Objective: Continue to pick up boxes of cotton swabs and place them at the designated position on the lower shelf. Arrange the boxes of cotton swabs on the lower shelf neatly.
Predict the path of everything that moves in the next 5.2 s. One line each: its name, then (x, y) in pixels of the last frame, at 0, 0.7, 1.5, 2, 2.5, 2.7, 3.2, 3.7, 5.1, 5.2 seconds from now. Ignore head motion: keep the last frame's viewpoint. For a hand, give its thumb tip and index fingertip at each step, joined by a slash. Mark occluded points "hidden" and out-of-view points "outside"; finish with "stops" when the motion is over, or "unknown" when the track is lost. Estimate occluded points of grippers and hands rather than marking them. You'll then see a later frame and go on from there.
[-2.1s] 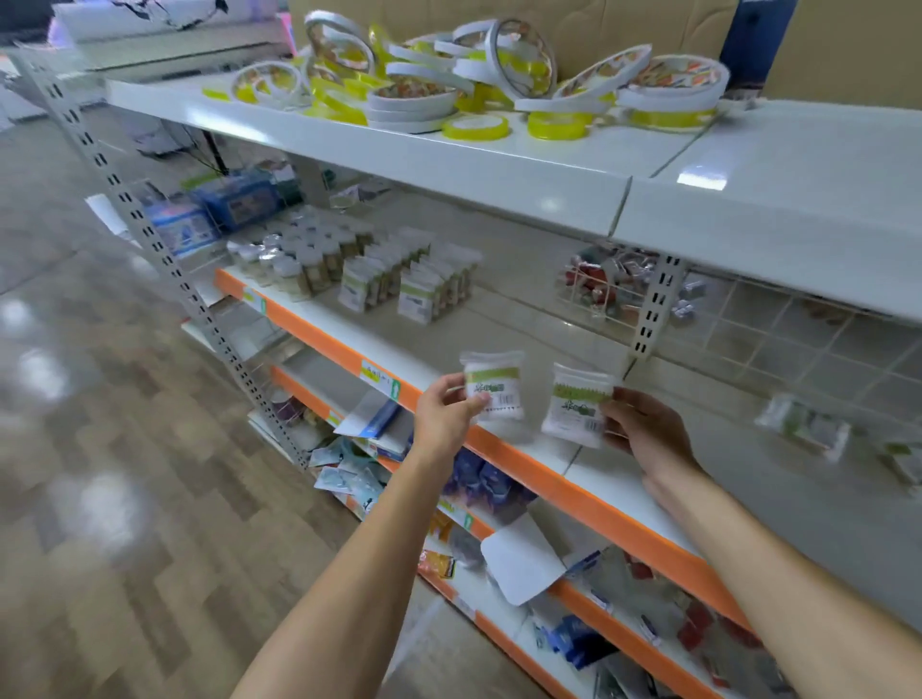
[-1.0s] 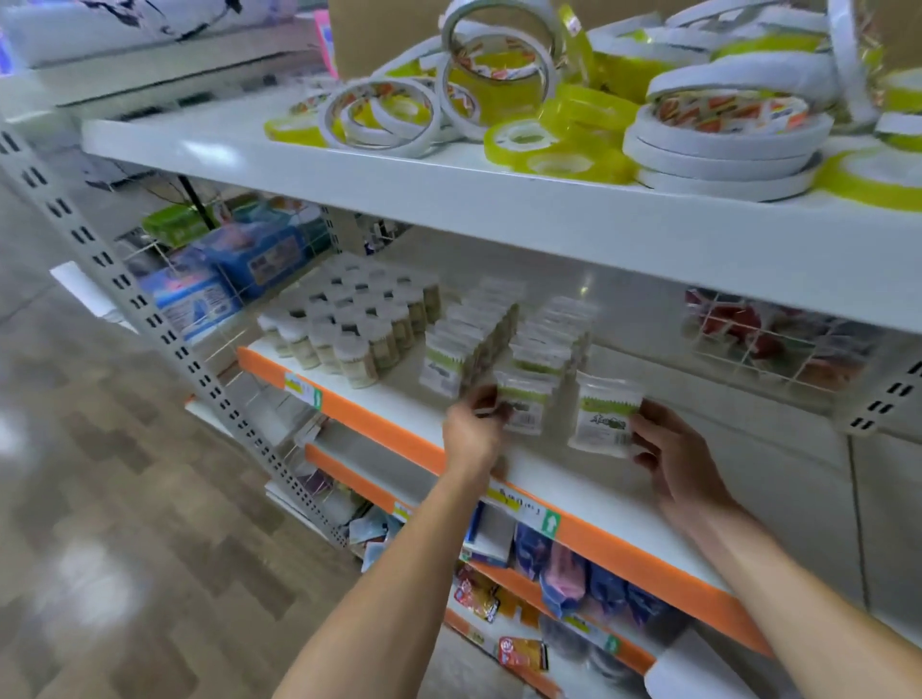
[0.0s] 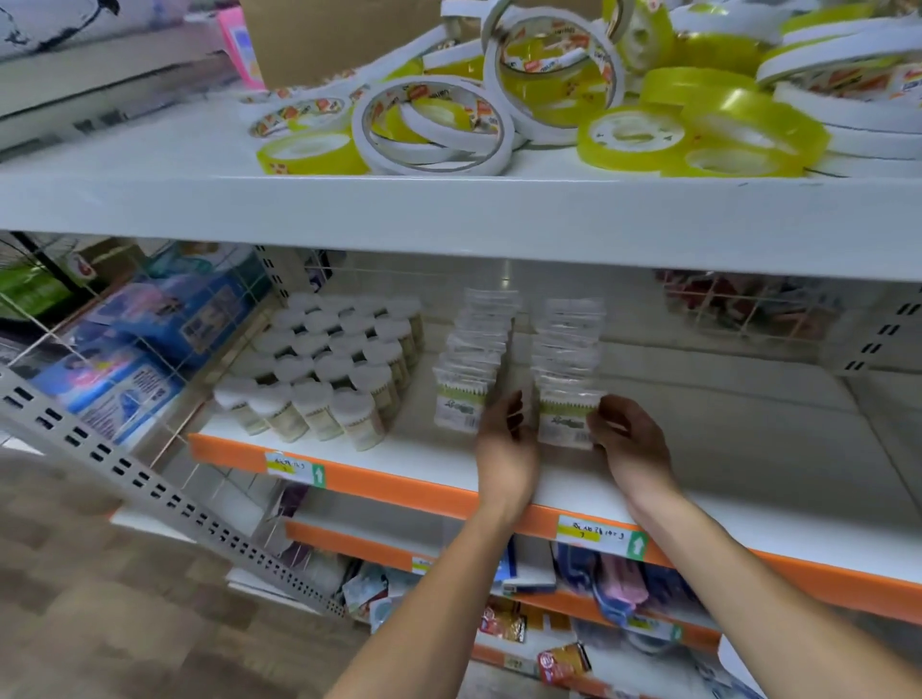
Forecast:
left hand: (520, 421)/(521, 393) (516, 430)/(524, 391) (604, 477)/(626, 457) (810, 513)/(833, 497) outside outside outside outside outside outside
right hand: (590, 418)/(592, 401) (557, 417)/(580, 400) (636, 445)/(651, 428) (890, 538)/(888, 518) outside outside outside outside outside outside

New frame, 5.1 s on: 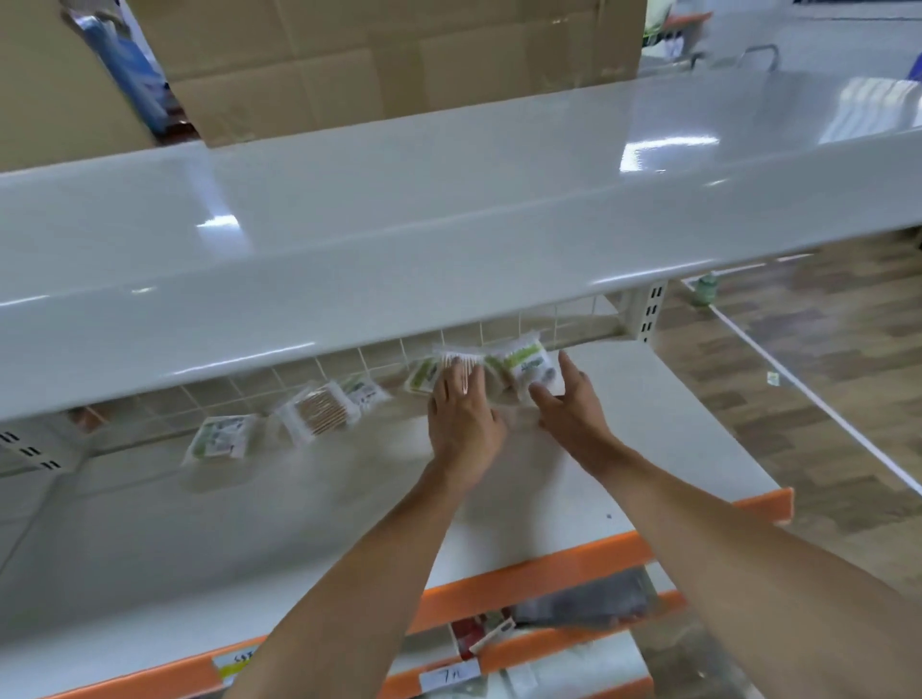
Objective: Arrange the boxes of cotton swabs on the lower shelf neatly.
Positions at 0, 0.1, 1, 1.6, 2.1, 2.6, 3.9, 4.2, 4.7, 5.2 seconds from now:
cotton swab pack with green label: (462, 368) (463, 373) (449, 410) (455, 420) (336, 481) (132, 593) outside outside outside outside
cotton swab pack with green label: (526, 360) (527, 361) (527, 378) (517, 401) (423, 432) (239, 516) outside outside outside outside
left hand: (490, 409)/(475, 362) (488, 402)/(463, 359) (441, 415)/(440, 414) (450, 434)/(447, 424) (328, 502)/(312, 504) (120, 628)/(114, 622) outside outside outside outside
right hand: (534, 385)/(561, 352) (524, 381)/(556, 353) (530, 402)/(538, 384) (521, 429)/(525, 415) (434, 466)/(442, 453) (255, 545)/(259, 526) outside outside outside outside

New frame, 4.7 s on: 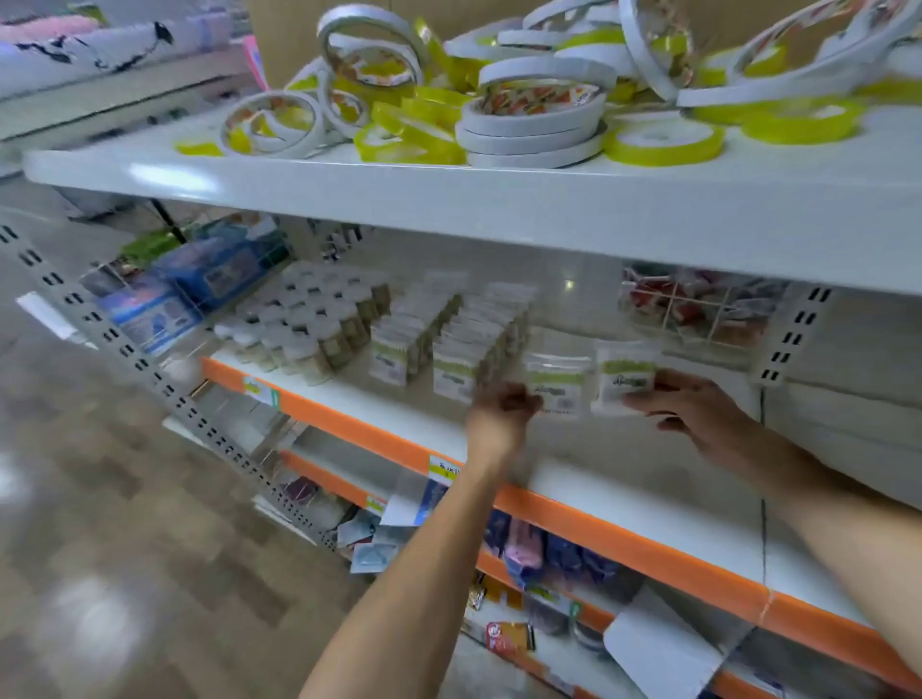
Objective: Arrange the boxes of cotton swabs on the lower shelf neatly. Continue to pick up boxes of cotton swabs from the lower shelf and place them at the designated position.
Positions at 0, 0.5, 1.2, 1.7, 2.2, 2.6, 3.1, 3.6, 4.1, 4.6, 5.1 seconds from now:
cotton swab pack with green label: (555, 386) (591, 337) (573, 318) hidden hidden hidden hidden hidden hidden hidden hidden
cotton swab pack with green label: (625, 378) (659, 377) (605, 346) (574, 325) stops
left hand: (539, 400)/(536, 399) (577, 349)/(576, 343) (554, 347)/(539, 320) (533, 382)/(536, 360) (568, 394)/(578, 374) (672, 433)/(694, 418) outside outside outside outside outside
right hand: (625, 403)/(622, 383) (651, 402)/(654, 377) (593, 367)/(613, 355) (564, 346)/(591, 341) (605, 380)/(626, 369) (736, 446)/(741, 437) outside outside outside outside outside

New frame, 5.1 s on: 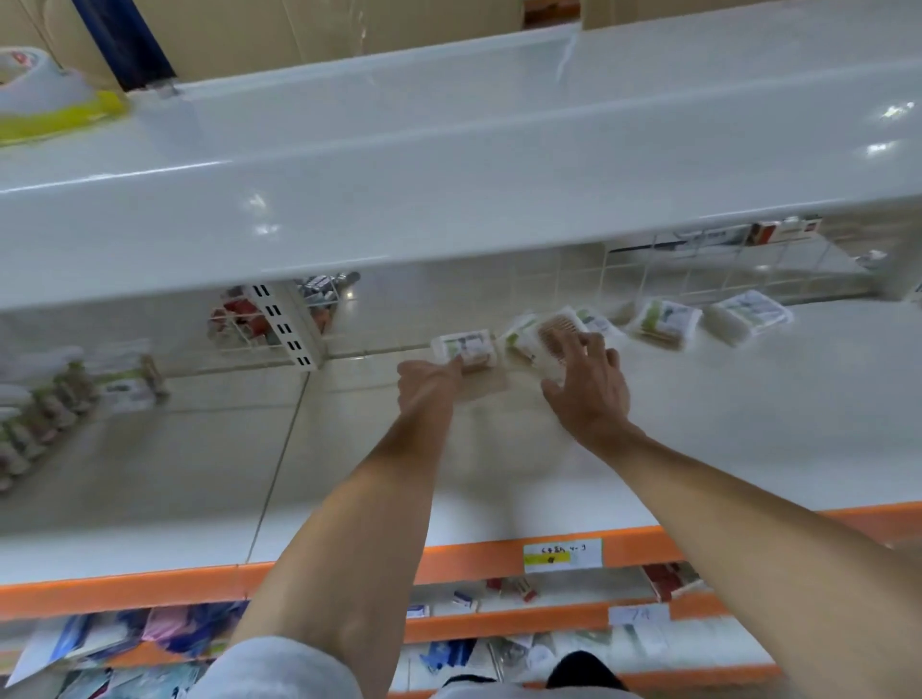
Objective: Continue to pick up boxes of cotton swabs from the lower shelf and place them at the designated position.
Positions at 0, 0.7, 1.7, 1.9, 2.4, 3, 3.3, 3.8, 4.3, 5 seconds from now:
cotton swab pack with green label: (465, 350) (472, 352) (404, 389) (389, 408) (321, 472) (94, 597) outside outside outside (85, 418)
cotton swab pack with green label: (556, 339) (555, 365) (517, 367) (491, 374) (410, 432) (216, 518) (109, 560) (42, 526) (90, 453) (143, 427)
left hand: (464, 352)/(426, 376) (479, 362)/(449, 375) (403, 390)/(400, 395) (380, 407)/(378, 411) (295, 464)/(290, 472) (48, 604)/(53, 605) outside outside outside (70, 415)/(55, 412)
right hand: (548, 383)/(556, 334) (551, 389)/(569, 356) (515, 383)/(513, 367) (490, 391)/(494, 383) (420, 433)/(412, 425) (222, 522)/(215, 513) (105, 571)/(103, 556) (41, 533)/(34, 526) (88, 456)/(84, 454) (138, 434)/(140, 423)

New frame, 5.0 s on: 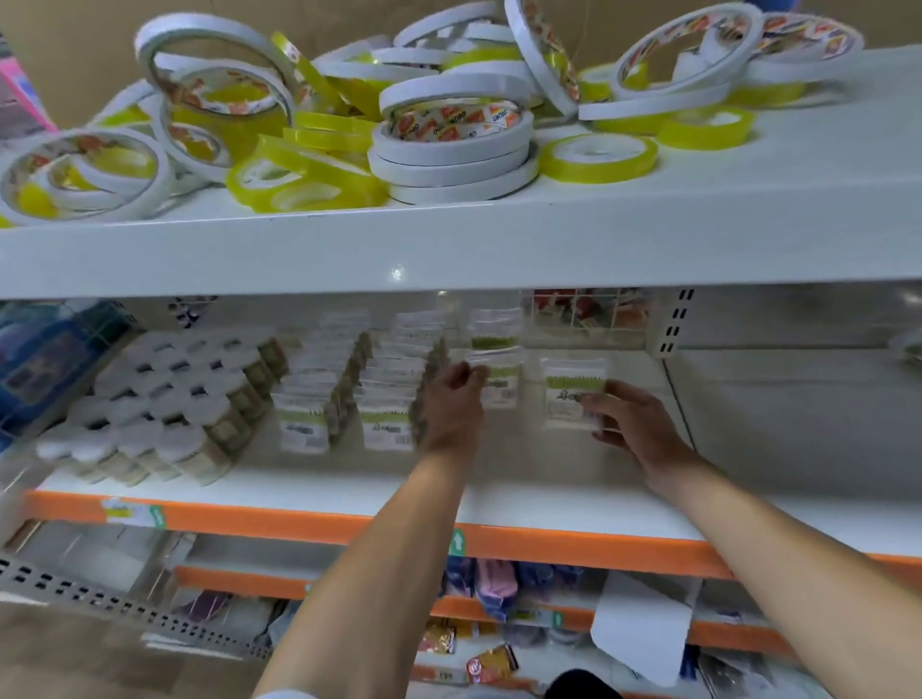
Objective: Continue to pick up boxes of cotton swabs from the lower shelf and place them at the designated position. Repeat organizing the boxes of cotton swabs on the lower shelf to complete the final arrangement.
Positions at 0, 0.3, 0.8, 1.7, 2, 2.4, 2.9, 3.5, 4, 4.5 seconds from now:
cotton swab pack with green label: (494, 378) (487, 363) (476, 365) hidden hidden hidden hidden hidden hidden hidden
cotton swab pack with green label: (573, 393) (557, 395) (526, 383) (490, 374) stops
left hand: (487, 373)/(490, 369) (475, 352)/(462, 349) (472, 361)/(461, 347) (472, 428)/(484, 409) (497, 422)/(516, 411) (613, 416)/(624, 414) (851, 458)/(872, 454) outside outside outside
right hand: (582, 400)/(574, 389) (563, 408)/(560, 393) (531, 396)/(538, 377) (493, 378)/(512, 369) (528, 380)/(544, 374) (656, 430)/(656, 419) (909, 494)/(903, 479) outside outside outside

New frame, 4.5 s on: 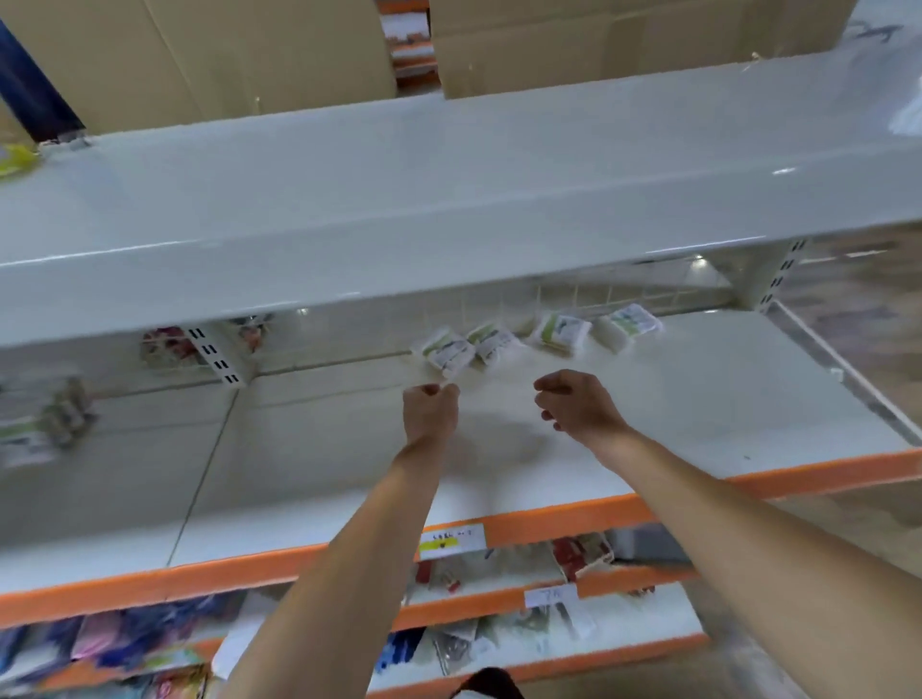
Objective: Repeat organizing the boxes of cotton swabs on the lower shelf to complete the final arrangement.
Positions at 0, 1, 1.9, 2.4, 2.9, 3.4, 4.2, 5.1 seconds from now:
cotton swab pack with green label: (447, 352) (452, 356) (426, 397) (345, 461) (184, 542) outside outside (18, 447)
cotton swab pack with green label: (496, 343) (492, 347) (493, 392) (425, 433) (290, 488) (120, 562) (52, 460) (50, 453)
left hand: (456, 394)/(457, 398) (451, 372)/(442, 376) (424, 417)/(416, 411) (342, 478)/(327, 473) (184, 578)/(169, 569) outside outside outside
right hand: (539, 399)/(533, 389) (509, 344)/(518, 348) (502, 402)/(504, 397) (434, 439)/(437, 434) (309, 500)/(303, 485) (138, 578)/(127, 563) (68, 485)/(56, 467) (55, 469)/(63, 457)

